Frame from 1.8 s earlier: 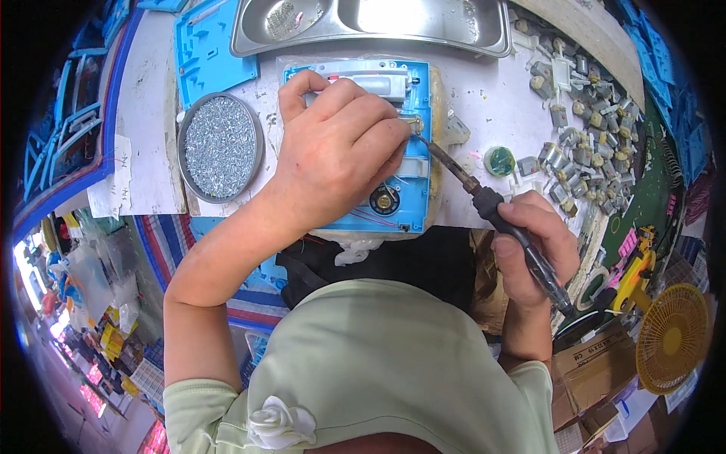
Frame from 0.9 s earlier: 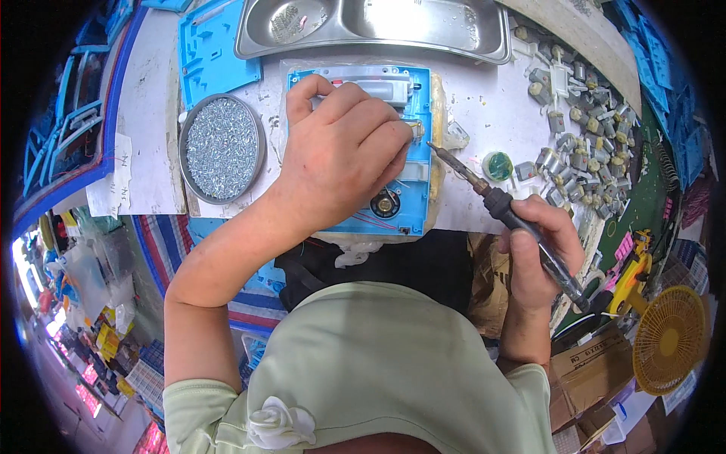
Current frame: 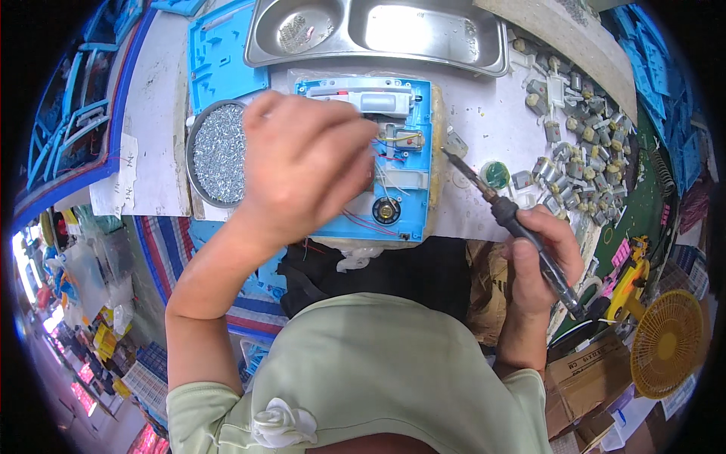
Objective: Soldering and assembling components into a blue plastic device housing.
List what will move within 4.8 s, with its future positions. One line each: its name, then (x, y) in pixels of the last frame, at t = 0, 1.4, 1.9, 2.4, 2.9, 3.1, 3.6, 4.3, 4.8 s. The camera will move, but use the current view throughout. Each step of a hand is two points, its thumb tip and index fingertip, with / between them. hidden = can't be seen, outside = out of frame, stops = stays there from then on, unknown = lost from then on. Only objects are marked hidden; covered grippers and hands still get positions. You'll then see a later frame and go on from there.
black soldering iron: (514, 222) (404, 86) (418, 91) (469, 193) (451, 194) (450, 193) (483, 165) (466, 143) (440, 187)
left hand: (359, 152)/(373, 133) (361, 127)/(363, 121) (358, 128)/(354, 122) (359, 129)/(349, 127) (359, 126)/(350, 124) stops
right hand: (510, 239)/(522, 211) (374, 117)/(385, 54) (394, 123)/(401, 67) (456, 198)/(468, 188) (442, 201)/(439, 193) (441, 200)/(437, 195) (464, 190)/(485, 155) (448, 164)/(457, 125) (433, 186)/(422, 171)

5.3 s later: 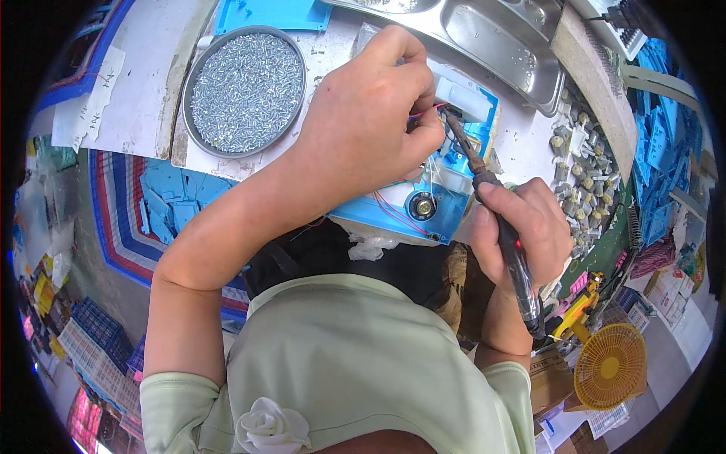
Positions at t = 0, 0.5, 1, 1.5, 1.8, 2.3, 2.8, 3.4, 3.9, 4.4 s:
black soldering iron: (495, 200) (495, 214) (510, 222) (544, 240) (543, 239) (544, 233) (506, 138) (514, 144) (516, 153) (518, 253)
left hand: (422, 111)/(417, 103) (423, 109)/(417, 103) (423, 112)/(421, 98) (414, 193)/(436, 184) (419, 188)/(437, 178) (426, 186)/(438, 178) (440, 153)/(439, 147) (440, 157)/(440, 149) (441, 160)/(442, 153) (414, 180)/(418, 173)
right hand: (485, 199)/(490, 183) (479, 211)/(489, 201) (496, 224)/(512, 212) (532, 241)/(552, 229) (532, 240)/(552, 229) (527, 234)/(552, 220) (463, 156)/(508, 116) (463, 161)/(521, 124) (467, 171)/(516, 139) (515, 257)/(518, 238)

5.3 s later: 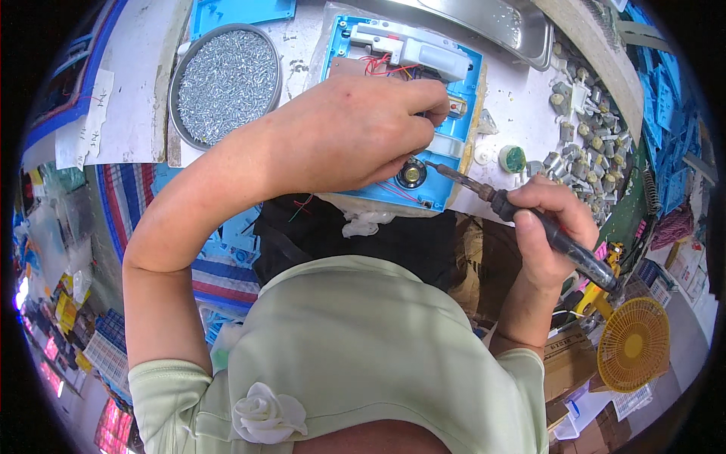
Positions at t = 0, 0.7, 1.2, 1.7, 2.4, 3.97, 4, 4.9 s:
black soldering iron: (517, 212) (511, 215) (518, 215) (530, 221) (544, 222) hidden hidden hidden
left hand: (396, 148)/(402, 139) (399, 159)/(406, 149) (397, 159)/(410, 148) (401, 158)/(406, 149) (372, 156)/(405, 141) (375, 120)/(402, 107) (381, 120)/(406, 108) (410, 113)/(441, 91)
right hand: (509, 215)/(515, 192) (499, 218)/(507, 196) (511, 207)/(514, 188) (528, 220)/(532, 199) (541, 225)/(549, 201) (486, 129)/(498, 120) (472, 120)/(486, 116) (466, 107)/(475, 106)

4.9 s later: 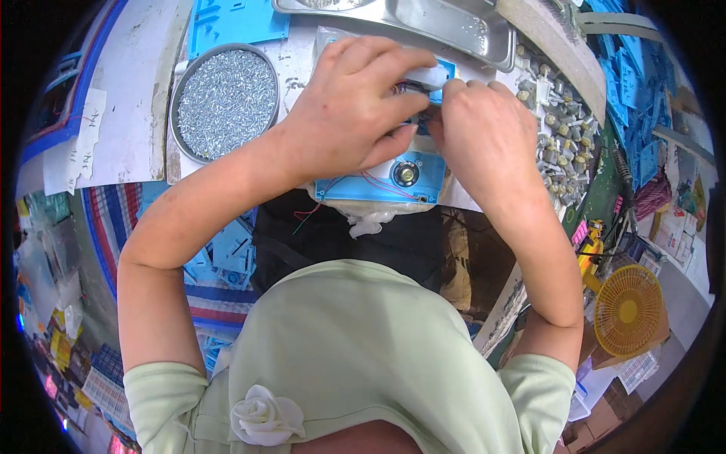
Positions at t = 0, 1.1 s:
left hand: (398, 121)/(424, 100) (397, 108)/(403, 91)
right hand: (445, 112)/(453, 111) (628, 85)/(633, 88)

